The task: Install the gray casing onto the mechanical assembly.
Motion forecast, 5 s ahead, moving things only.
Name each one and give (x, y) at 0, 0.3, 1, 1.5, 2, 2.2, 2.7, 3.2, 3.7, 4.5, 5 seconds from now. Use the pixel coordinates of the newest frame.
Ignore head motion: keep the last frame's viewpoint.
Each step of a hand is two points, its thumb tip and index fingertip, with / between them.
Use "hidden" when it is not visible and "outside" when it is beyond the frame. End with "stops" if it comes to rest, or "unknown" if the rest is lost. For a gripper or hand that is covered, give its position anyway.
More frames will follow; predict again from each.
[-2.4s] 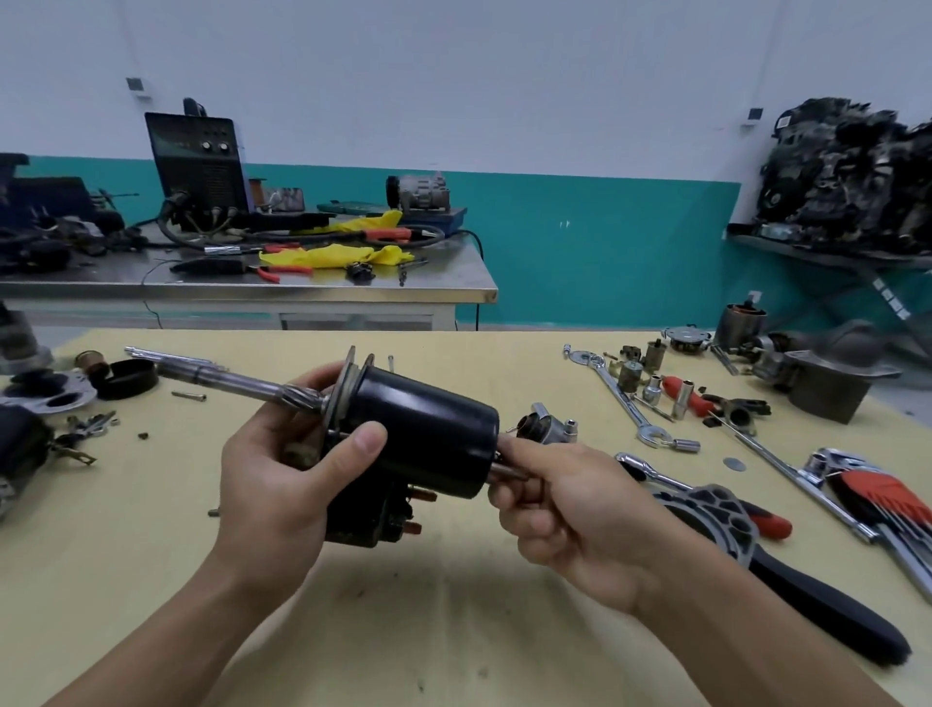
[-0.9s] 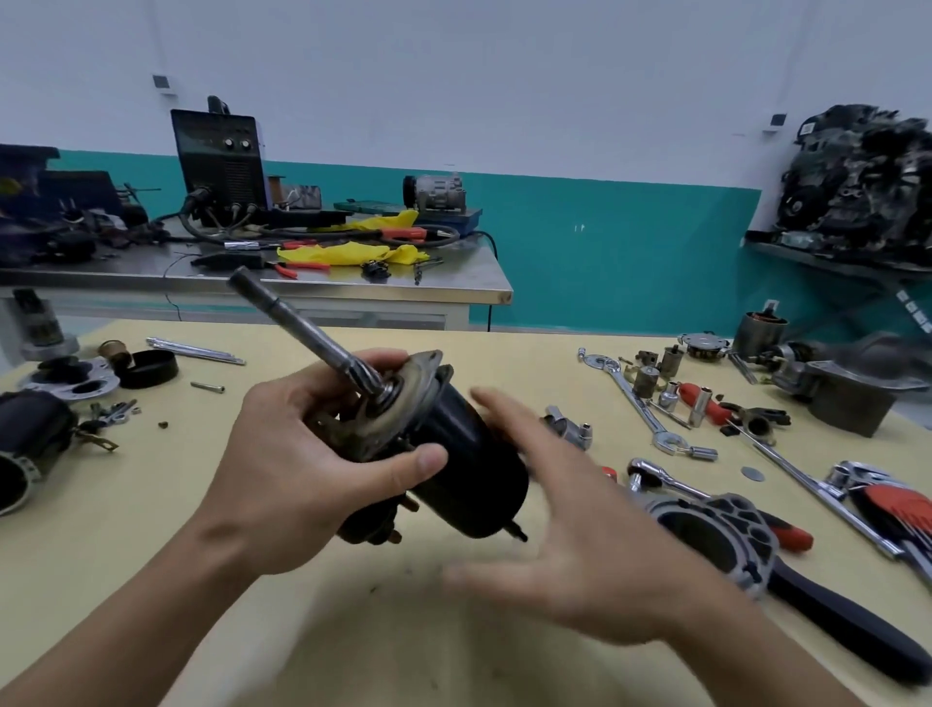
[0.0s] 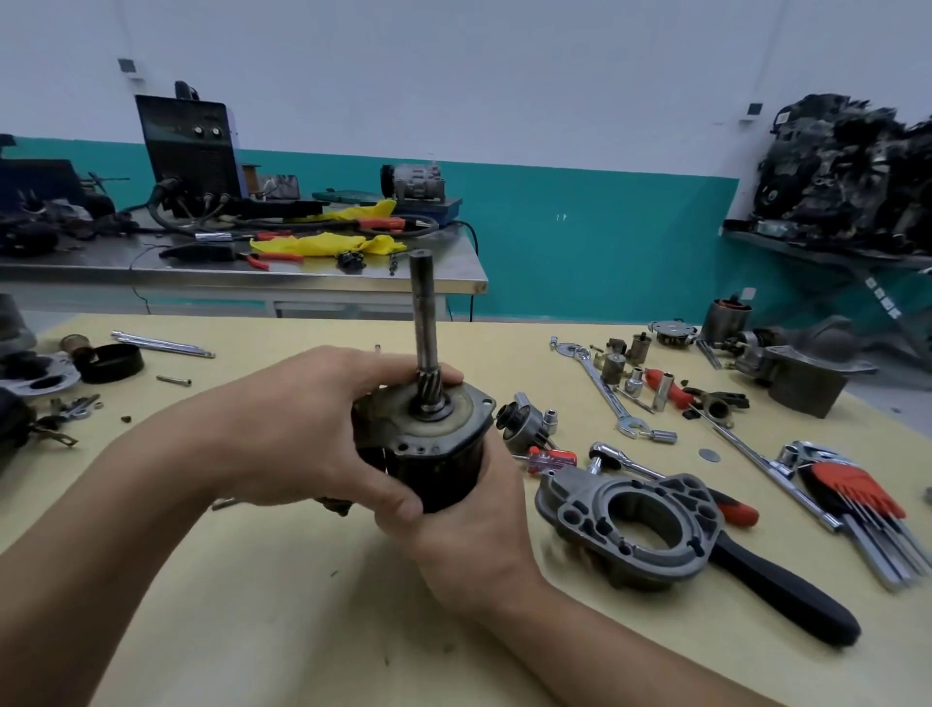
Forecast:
black cylindrical motor body: (440, 474) (437, 480) (447, 481) (455, 477) (452, 486) (453, 485) (458, 484) (445, 473) (446, 479) (441, 496) (436, 491)
drive shaft plate with solenoid: (422, 415) (417, 423) (434, 419) (443, 415) (435, 419) (440, 417) (451, 420) (435, 411) (434, 421) (425, 423) (420, 413)
left hand: (422, 523)/(476, 374) (404, 529)/(428, 366) (424, 461)/(425, 386) (428, 451)/(428, 392) (416, 460)/(414, 412) (411, 420)/(413, 414) (423, 420)/(433, 395) (406, 387)/(409, 387) (385, 386)/(404, 407) (384, 389)/(400, 396) (375, 383)/(391, 394)
right hand: (385, 493)/(418, 417) (360, 477)/(423, 407) (396, 505)/(423, 421) (402, 504)/(428, 413) (397, 509)/(424, 421) (399, 504)/(429, 416) (398, 507)/(417, 422) (394, 505)/(401, 424) (401, 514)/(400, 428) (399, 383)/(423, 407) (434, 437)/(444, 338)

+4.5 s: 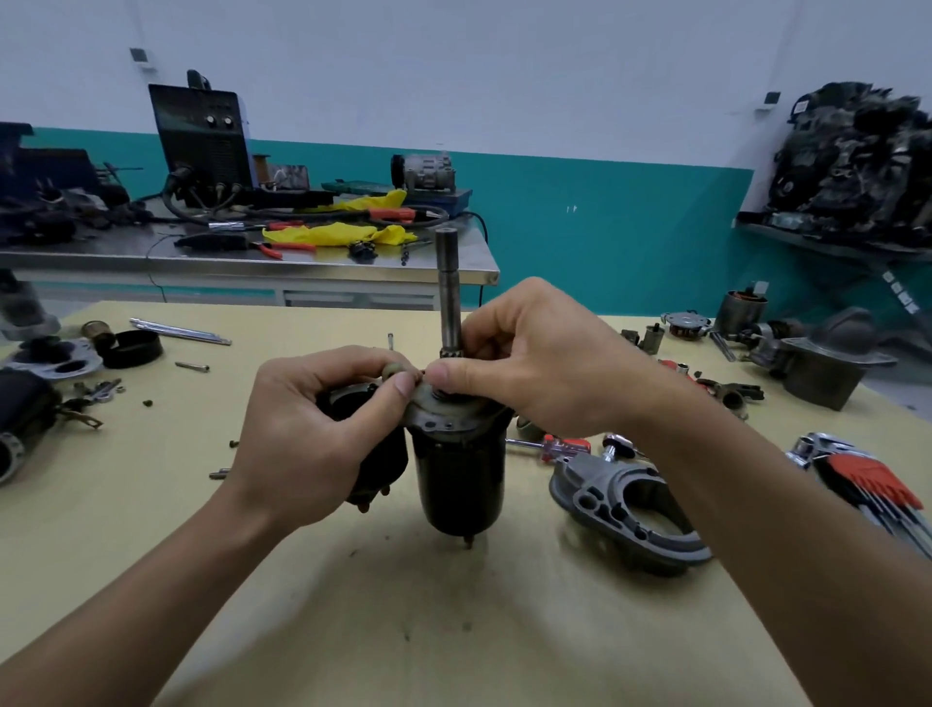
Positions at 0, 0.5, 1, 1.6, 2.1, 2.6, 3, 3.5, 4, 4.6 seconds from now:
black cylindrical motor body: (462, 478) (456, 474) (450, 426) (452, 421) (424, 453) (449, 469) (464, 467) (471, 476) stops
drive shaft plate with solenoid: (446, 407) (440, 397) (431, 359) (431, 353) (314, 283) (416, 366) (452, 394) (463, 414) (460, 418) (459, 422)
left hand: (407, 373)/(421, 380) (396, 368)/(412, 378) (376, 337)/(396, 354) (376, 327)/(390, 346) (242, 260)/(279, 290) (361, 331)/(380, 344) (410, 363)/(421, 372) (417, 378)/(431, 388) (411, 389)/(427, 396) (414, 396)/(427, 406)
right hand: (421, 367)/(443, 391) (457, 419)/(462, 325) (408, 475)/(438, 441) (406, 468)/(439, 429) (378, 500)/(390, 429) (391, 504)/(414, 440) (408, 489)/(424, 418) (416, 496)/(426, 418) (409, 502)/(417, 426) (409, 502)/(410, 427)

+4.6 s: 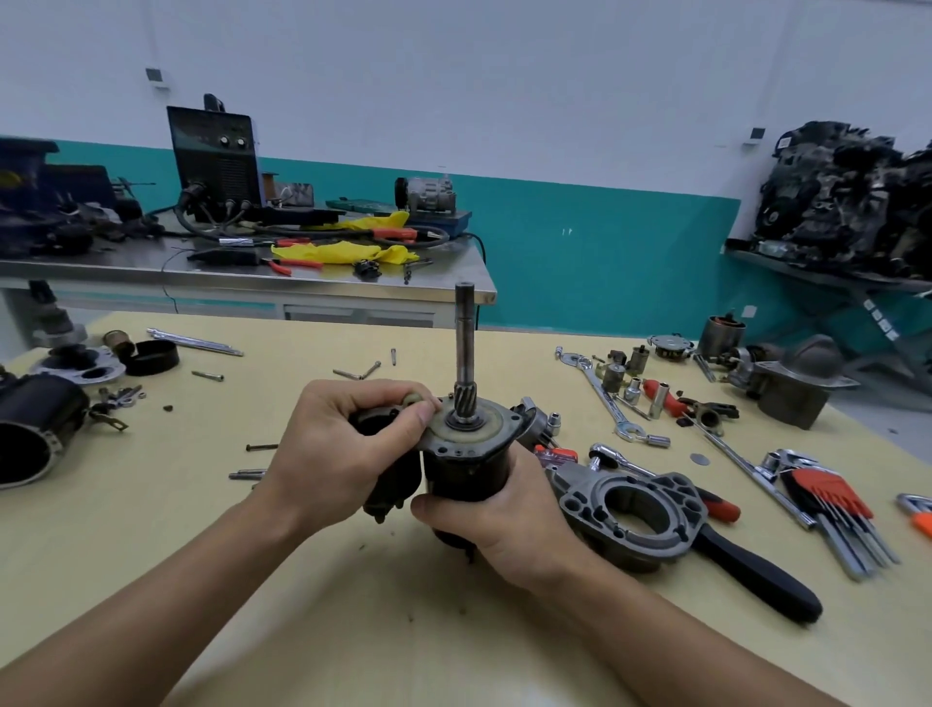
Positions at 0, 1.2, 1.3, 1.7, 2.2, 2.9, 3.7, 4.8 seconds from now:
black cylindrical motor body: (467, 477) (466, 500) (466, 502) (467, 502) (481, 502) stops
drive shaft plate with solenoid: (462, 429) (469, 433) (470, 433) (474, 433) (484, 431) stops
left hand: (423, 405)/(434, 414) (432, 401)/(449, 413) (431, 399)/(448, 413) (452, 435)/(456, 357) (462, 445)/(461, 383) (459, 445)/(465, 393) (463, 452)/(475, 414) (471, 458)/(473, 413)
right hand: (415, 499)/(418, 432) (505, 410)/(443, 431) (508, 410)/(449, 435) (508, 409)/(452, 437) (531, 360)/(501, 365) (458, 397)/(477, 411) (467, 399)/(491, 417) (511, 452)/(523, 427)

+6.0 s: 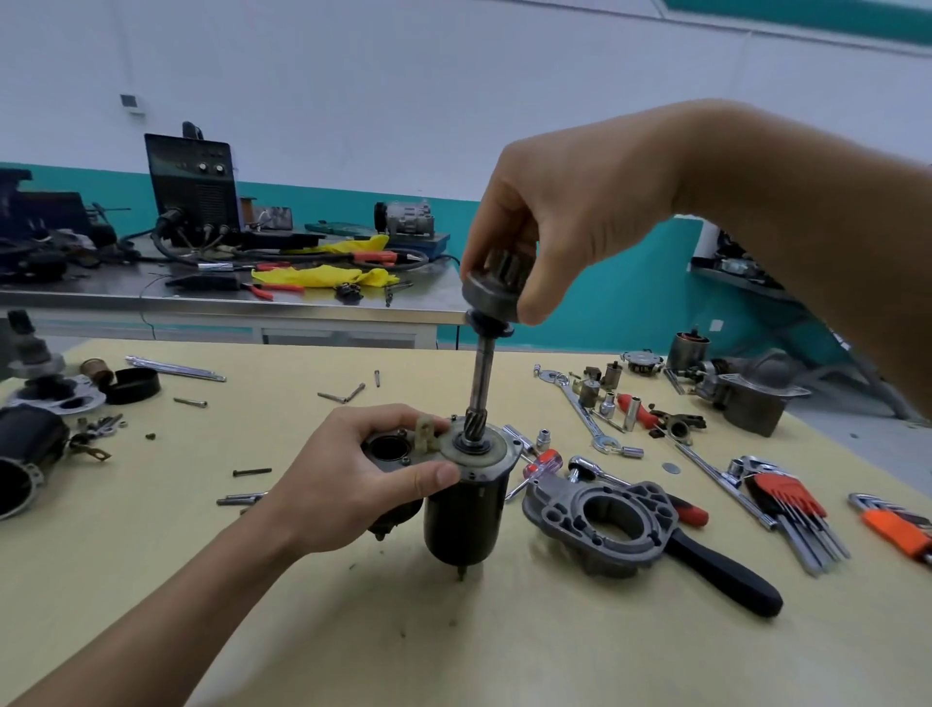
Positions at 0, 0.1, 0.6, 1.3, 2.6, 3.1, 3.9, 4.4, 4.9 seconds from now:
pinion gear with clutch: (495, 296) (492, 299) (480, 382) (471, 379) (505, 408) (504, 407) (496, 407) (500, 381) (492, 380)
beige plastic fork lever: hidden hidden hidden hidden (381, 421) (370, 347) (441, 410) (451, 393) (440, 402)
left hand: (455, 470)/(459, 431) (457, 470)/(460, 431) (454, 469)/(460, 426) (441, 468)/(426, 385) (380, 442)/(386, 381) (358, 361)/(376, 336) (421, 416)/(437, 394) (436, 406)/(456, 388) (417, 425)/(444, 401)
right hand: (511, 325)/(465, 303) (499, 325)/(469, 303) (451, 356)/(508, 377) (423, 482)/(442, 411) (457, 491)/(468, 422) (456, 490)/(467, 417) (455, 478)/(464, 414) (451, 478)/(462, 417) (448, 483)/(456, 416)

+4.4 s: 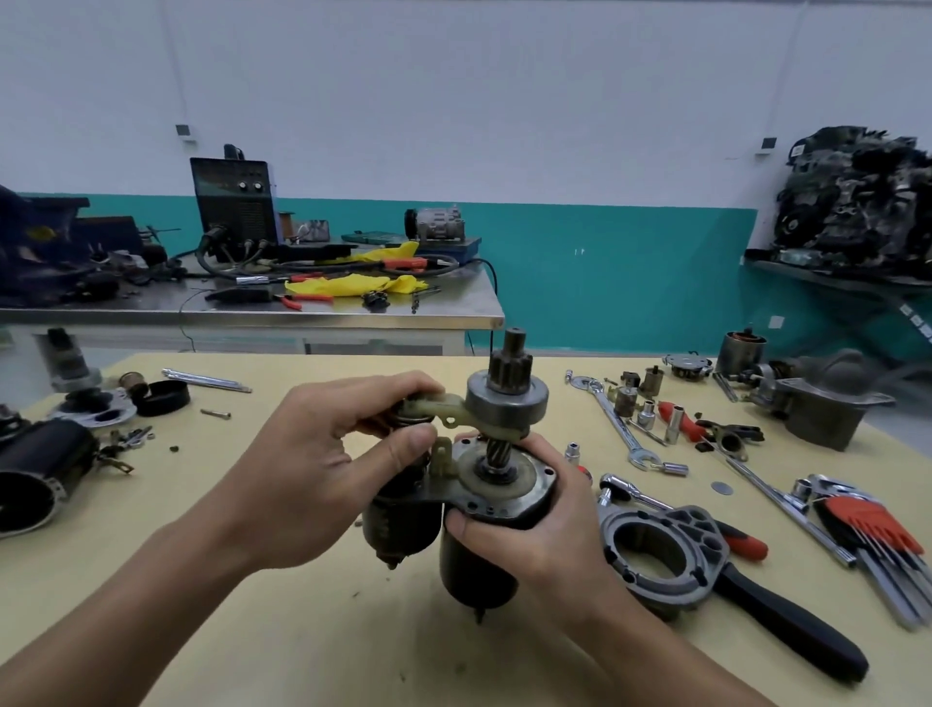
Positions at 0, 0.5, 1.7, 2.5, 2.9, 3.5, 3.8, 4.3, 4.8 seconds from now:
black cylindrical motor body: (478, 566) (473, 566) (475, 570) (474, 567) (478, 551) (483, 533) (471, 507) (480, 500) (474, 505)
drive shaft plate with solenoid: (488, 481) (480, 482) (481, 487) (481, 480) (487, 468) (491, 467) (469, 437) (478, 435) (459, 430)
pinion gear with clutch: (507, 395) (497, 394) (491, 412) (498, 422) (505, 410) (517, 413) (482, 385) (491, 385) (489, 373)
beige plastic fork lever: (449, 410) (435, 420) hidden (439, 437) (452, 431) (460, 421) (433, 403) (445, 401) (452, 400)
left hand: (432, 424)/(455, 404) (407, 447)/(440, 419) (530, 449)/(527, 386) (399, 417)/(439, 434) (411, 406)/(447, 432) (426, 392)/(456, 416) (400, 382)/(430, 407) (412, 382)/(430, 413) (418, 377)/(435, 420)
right hand: (453, 506)/(469, 434) (448, 512)/(462, 433) (446, 511)/(463, 442) (448, 516)/(467, 436) (451, 507)/(473, 436) (314, 654)/(338, 604) (318, 564)/(351, 534) (414, 623)/(409, 633) (468, 450)/(472, 457)

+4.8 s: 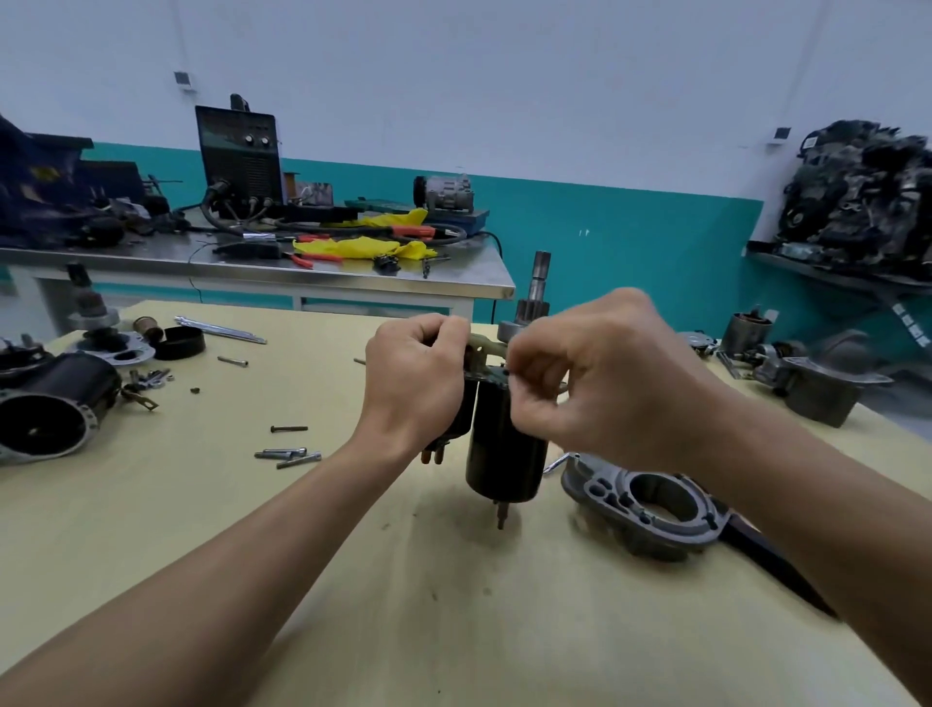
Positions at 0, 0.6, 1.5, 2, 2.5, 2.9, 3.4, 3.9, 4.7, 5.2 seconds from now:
black cylindrical motor body: (504, 446) (510, 449) (511, 454) (508, 454) (493, 461) (484, 482) (498, 481) (505, 473) (518, 478) (512, 477)
drive shaft plate with solenoid: (492, 376) (483, 376) (485, 374) (507, 386) (490, 383) (468, 410) (499, 409) (491, 409) (522, 419) (500, 421)
gray metal casing: (650, 506) (650, 506) (650, 506) (650, 506) (650, 506) (650, 506) (650, 506) (649, 487) (555, 245) (528, 335)
pinion gear with clutch: (524, 322) hidden hidden (525, 338) (503, 339) (481, 360) (522, 361) (506, 358) (549, 370) (554, 358)
beige plastic fork lever: (486, 347) hidden hidden (480, 356) (453, 357) (435, 384) (466, 376) (452, 375) (487, 371) hidden
left hand: (454, 323)/(469, 365) (464, 326)/(471, 368) (469, 330)/(461, 376) (454, 333)/(470, 369) (459, 361)/(462, 371) (308, 393)/(340, 385) (355, 401)/(361, 369) (479, 448)/(460, 388) (490, 450)/(483, 388) (483, 452)/(479, 375)
right hand: (513, 385)/(516, 391) (492, 355)/(504, 372) (498, 343)/(490, 336) (579, 311)/(593, 340) (477, 397)/(478, 359) (455, 431)/(465, 377) (487, 425)/(497, 373) (606, 531)/(588, 398) (580, 329)/(496, 239) (578, 397)/(496, 230)

